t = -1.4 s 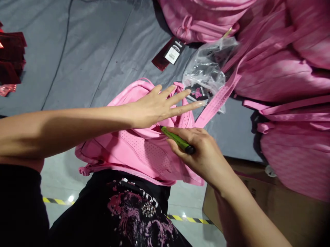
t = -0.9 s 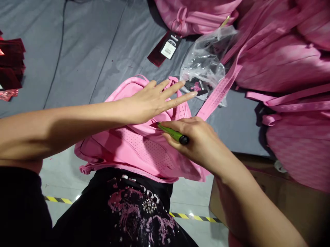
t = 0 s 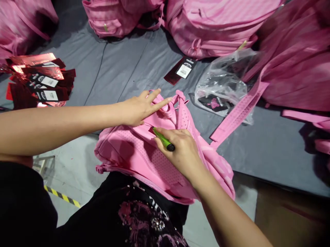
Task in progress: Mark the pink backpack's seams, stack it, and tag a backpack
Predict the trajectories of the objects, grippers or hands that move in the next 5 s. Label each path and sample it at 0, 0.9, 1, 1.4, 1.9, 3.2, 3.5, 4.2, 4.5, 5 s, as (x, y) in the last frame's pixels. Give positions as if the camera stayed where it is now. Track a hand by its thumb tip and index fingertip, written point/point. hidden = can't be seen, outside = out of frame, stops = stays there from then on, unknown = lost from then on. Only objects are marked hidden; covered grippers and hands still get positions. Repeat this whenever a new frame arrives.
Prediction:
pink backpack: (162, 151) (164, 151) (164, 151) (162, 149) (162, 148) (162, 154) (162, 151) (155, 160) (146, 161) (141, 158)
green marker pen: (163, 139) (158, 135) (159, 135) (161, 136) (155, 133) hidden (235, 100) (234, 141) (155, 135) (149, 135)
small black card: hidden hidden hidden hidden hidden hidden (218, 104) (188, 125) hidden hidden
left hand: (144, 125)/(172, 97) (143, 124)/(173, 97) (142, 123)/(172, 97) (141, 120)/(170, 99) (142, 121)/(171, 99) (152, 119)/(161, 110) (153, 132)/(144, 135) (149, 138)/(149, 128) (130, 139)/(134, 128) (126, 131)/(120, 112)
right hand: (158, 138)/(153, 133) (151, 134)/(148, 127) (152, 134)/(149, 127) (154, 135)/(152, 128) (149, 132)/(147, 125) (211, 103)/(222, 103) (220, 105)/(227, 104) (207, 128)/(202, 126) (158, 137)/(152, 137) (149, 133)/(149, 134)

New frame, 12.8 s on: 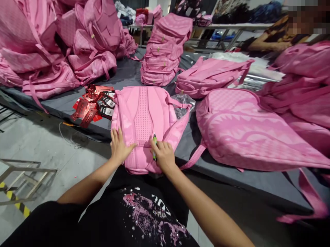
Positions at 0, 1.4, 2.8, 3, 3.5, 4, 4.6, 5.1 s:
pink backpack: (144, 127) (165, 129) (159, 131) (160, 131) (160, 128) (156, 124) (157, 121) (156, 119)
green marker pen: (155, 147) (171, 157) (179, 143) (179, 134) (173, 108) (205, 142) (202, 144) (201, 144)
left hand: (136, 144)/(119, 129) (179, 130)/(180, 128) (177, 102)/(170, 99) (178, 103)/(172, 99) (174, 101)/(170, 97) (181, 138)/(180, 130) (184, 134)/(179, 134) (182, 133)/(178, 134)
right hand: (151, 150)/(150, 142) (166, 154)/(169, 148) (182, 135)/(180, 136) (183, 126)/(179, 127) (181, 101)/(177, 105) (199, 134)/(197, 135) (190, 134)/(188, 139) (189, 135)/(187, 139)

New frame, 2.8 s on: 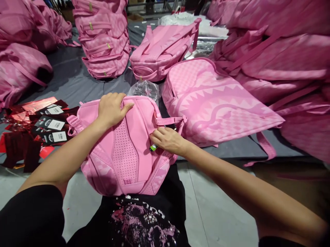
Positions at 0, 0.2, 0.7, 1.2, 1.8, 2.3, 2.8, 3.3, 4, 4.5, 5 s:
pink backpack: (126, 144) (126, 146) (124, 144) (119, 138) (118, 136) (115, 135) (116, 134) (111, 147) (145, 182) (145, 164) (146, 162)
green marker pen: (153, 148) (149, 140) (130, 113) (176, 145) (175, 148) (174, 148) (176, 151) (176, 170) (179, 179) (160, 171) (171, 160)
left hand: (133, 103)/(126, 98) (134, 104)/(126, 99) (127, 105)/(121, 98) (153, 144)/(149, 134) (153, 140)/(148, 141) (151, 140)/(147, 143) (149, 142)/(147, 145) (138, 145)/(134, 148) (141, 147)/(144, 142) (146, 136)/(156, 114) (148, 137)/(167, 119)
right hand: (153, 138)/(152, 138) (149, 129)/(147, 129) (135, 103)/(134, 105) (168, 138)/(167, 136) (159, 140)/(160, 144) (159, 141)/(159, 145) (160, 143)/(159, 146) (157, 161)/(158, 156) (166, 166)/(164, 160) (150, 166)/(148, 157) (161, 159)/(163, 142)

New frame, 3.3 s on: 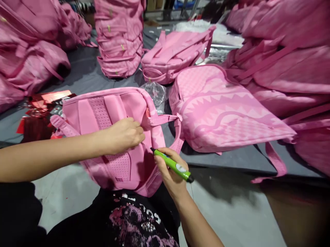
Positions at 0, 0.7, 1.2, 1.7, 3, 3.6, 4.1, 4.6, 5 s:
pink backpack: (113, 137) (141, 175) (144, 159) (145, 157) (141, 153) (141, 152) (141, 153) (144, 156) (149, 159)
green marker pen: (172, 165) (174, 175) (157, 165) (169, 156) (162, 142) (157, 141) (158, 142) (150, 143) (150, 142)
left hand: (139, 139)/(135, 141) (141, 140)/(145, 136) (147, 132)/(159, 112) (149, 134)/(170, 118) (149, 130)/(159, 111) (148, 131)/(160, 111) (148, 132)/(160, 111) (134, 137)/(150, 107) (131, 131)/(150, 110)
right hand: (155, 155)/(156, 151) (163, 162)/(161, 154) (148, 159)/(147, 150) (159, 155)/(163, 139) (156, 143)/(152, 138) (151, 143)/(148, 139) (151, 143)/(149, 140) (145, 143)/(142, 139) (144, 142)/(140, 138)

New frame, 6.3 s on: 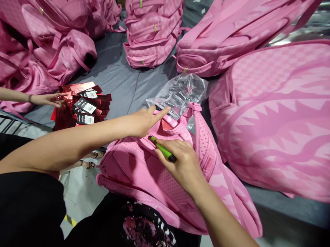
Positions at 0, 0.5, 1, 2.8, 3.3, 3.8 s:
pink backpack: (173, 175) (163, 166) (156, 158) (126, 158) (124, 150) (123, 156)

